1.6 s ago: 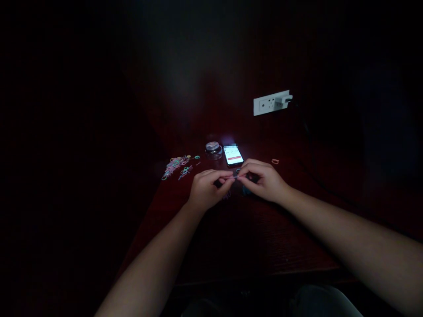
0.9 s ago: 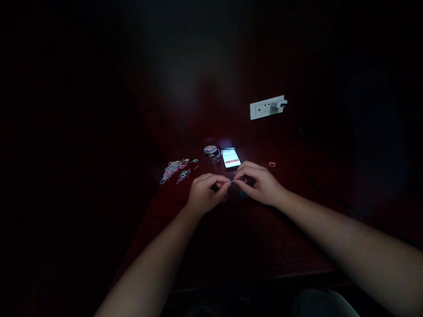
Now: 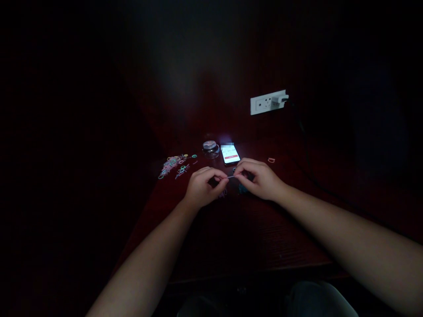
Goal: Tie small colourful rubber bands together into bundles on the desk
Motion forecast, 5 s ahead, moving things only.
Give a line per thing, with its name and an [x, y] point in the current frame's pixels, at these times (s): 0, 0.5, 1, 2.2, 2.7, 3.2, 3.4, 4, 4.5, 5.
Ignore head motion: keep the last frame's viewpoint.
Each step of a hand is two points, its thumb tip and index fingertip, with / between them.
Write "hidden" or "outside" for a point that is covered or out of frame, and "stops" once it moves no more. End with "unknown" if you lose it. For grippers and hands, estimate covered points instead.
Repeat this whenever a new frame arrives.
purple rubber band: [231, 177] [231, 177] [232, 177] [215, 189] [215, 188] hidden hidden hidden hidden hidden
pale rubber band: hidden hidden hidden hidden hidden hidden hidden hidden [177, 172] [221, 178]
left hand: [226, 180]/[226, 179] [228, 180]/[228, 181] [227, 180]/[227, 182] [213, 187]/[215, 189] [213, 188]/[216, 189] [171, 173]/[173, 174] [175, 179]/[174, 180] [176, 176]/[174, 178] [177, 171]/[175, 176] [217, 180]/[219, 179]
right hand: [237, 177]/[237, 179] [236, 177]/[236, 180] [236, 178]/[233, 176] [245, 166]/[239, 162] [243, 170]/[239, 164] [243, 168]/[239, 165] [242, 169]/[238, 166] [241, 171]/[237, 168] [242, 171]/[238, 169] [237, 177]/[234, 176]

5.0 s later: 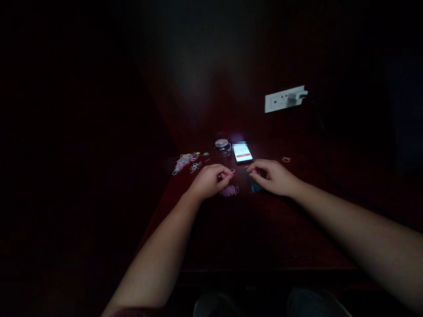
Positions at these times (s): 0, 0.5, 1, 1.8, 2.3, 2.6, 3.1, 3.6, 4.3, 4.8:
pale rubber band: [233, 175] [241, 180] [241, 180] [242, 181] [242, 181] [241, 184] stops
left hand: [230, 177]/[231, 177] [237, 181]/[231, 179] [236, 181]/[231, 180] [238, 184]/[239, 185] [237, 183]/[238, 186] [237, 186]/[238, 188] [232, 187]/[232, 189] [233, 187]/[233, 189] [237, 188]/[235, 190] [234, 189]/[231, 190]
right hand: [250, 176]/[247, 174] [245, 183]/[240, 176] [246, 180]/[246, 183] [246, 181]/[245, 184] [246, 183]/[245, 183] [246, 183]/[245, 186] [249, 181]/[250, 184] [246, 182]/[246, 185] [244, 184]/[246, 188] [247, 182]/[250, 187]

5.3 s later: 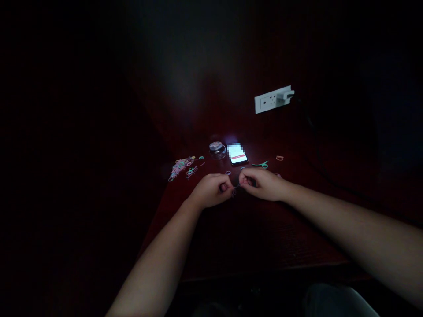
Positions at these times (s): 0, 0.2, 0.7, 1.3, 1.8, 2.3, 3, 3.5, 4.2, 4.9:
pale rubber band: [237, 187] [237, 186] [238, 186] [237, 187] [237, 187] [224, 188] [223, 189] hidden hidden hidden
left hand: [231, 191]/[231, 192] [230, 191]/[231, 192] [232, 190]/[232, 191] [232, 189]/[233, 191] [231, 188]/[232, 190] [223, 188]/[225, 189] [223, 188]/[226, 187] [227, 202]/[229, 191] [222, 195]/[222, 189] [219, 189]/[222, 188]
right hand: [243, 186]/[242, 187] [244, 186]/[243, 186] [243, 187]/[242, 187] [243, 187]/[242, 187] [243, 188]/[243, 189] [244, 187]/[244, 187] [244, 186]/[244, 186] [244, 185]/[244, 186] [244, 187]/[244, 189] [240, 206]/[234, 207]

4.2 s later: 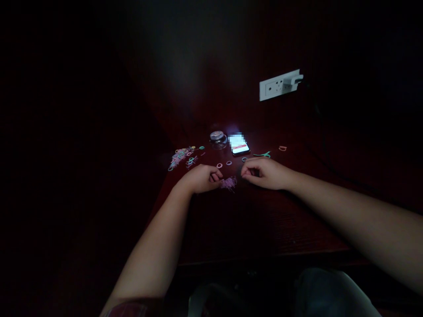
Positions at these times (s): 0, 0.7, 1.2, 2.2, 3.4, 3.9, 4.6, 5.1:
left hand: [222, 184]/[222, 178] [219, 178]/[222, 178] [217, 188]/[223, 179] [216, 188]/[224, 181] [218, 192]/[224, 181] [216, 190]/[225, 181] [214, 188]/[225, 179] [219, 186]/[228, 177]
right hand: [245, 176]/[244, 178] [240, 195]/[234, 196] [240, 192]/[237, 195] [237, 176]/[238, 179] [239, 184]/[229, 182] stops

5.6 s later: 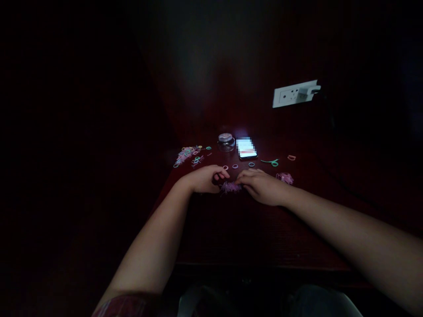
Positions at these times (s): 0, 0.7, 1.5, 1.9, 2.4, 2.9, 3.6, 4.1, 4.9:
left hand: [218, 190]/[229, 179] [222, 194]/[228, 183] [219, 193]/[226, 184] [217, 189]/[227, 182] [220, 190]/[226, 183] [185, 158]/[188, 159] [196, 167]/[191, 170] [187, 163]/[187, 165] [248, 166]/[248, 169]
right hand: [244, 185]/[234, 185] [244, 186]/[233, 186] [244, 187]/[234, 186] [244, 187]/[234, 186] [244, 187]/[234, 186] [246, 183]/[235, 182] [251, 172]/[242, 172] [271, 155]/[261, 154] [255, 166]/[251, 166]

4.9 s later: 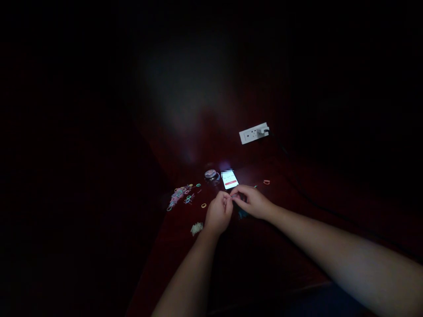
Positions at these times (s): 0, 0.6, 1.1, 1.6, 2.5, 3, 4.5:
blue rubber band: [232, 196] [232, 194] [233, 197] [233, 196] [234, 196] [244, 204] [241, 213]
left hand: [229, 199]/[230, 202] [228, 199]/[228, 201] [232, 201]/[230, 200] [229, 200]/[229, 202] [232, 201]/[232, 202] [235, 206]/[235, 207] [239, 216]/[239, 213]
right hand: [234, 199]/[231, 199] [237, 194]/[235, 194] [236, 196]/[236, 198] [237, 196]/[237, 198] [238, 196]/[239, 198] [246, 201]/[246, 204] [244, 212]/[241, 211]

